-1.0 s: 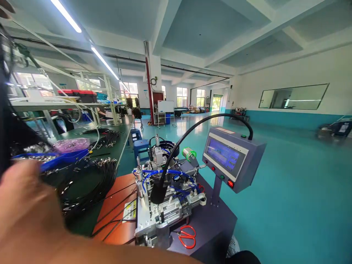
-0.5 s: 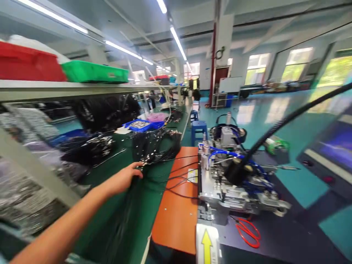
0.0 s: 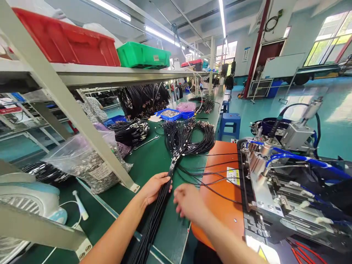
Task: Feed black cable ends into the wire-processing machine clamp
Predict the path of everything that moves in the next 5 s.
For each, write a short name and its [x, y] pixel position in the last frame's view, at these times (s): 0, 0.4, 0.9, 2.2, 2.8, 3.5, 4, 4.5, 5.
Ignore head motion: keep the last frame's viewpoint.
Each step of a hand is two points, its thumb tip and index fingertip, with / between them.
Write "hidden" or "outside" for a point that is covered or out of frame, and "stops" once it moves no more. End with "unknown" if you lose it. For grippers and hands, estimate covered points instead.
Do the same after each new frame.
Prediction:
bundle of black cables: [160, 203] [154, 199] [160, 206] [162, 198] [162, 197] [159, 194] [161, 195] [159, 194] [157, 194]
left hand: [170, 174]/[173, 174] [167, 172]/[170, 175] [174, 178]/[172, 177] [171, 163]/[172, 164] [171, 163]/[172, 163] unknown
right hand: [166, 196]/[167, 193] [169, 169]/[170, 169] [172, 168]/[173, 169] [170, 167]/[171, 166] [168, 168]/[170, 167] [170, 160]/[170, 160] [167, 165]/[168, 164] [162, 154]/[163, 154] [163, 172]/[164, 172]

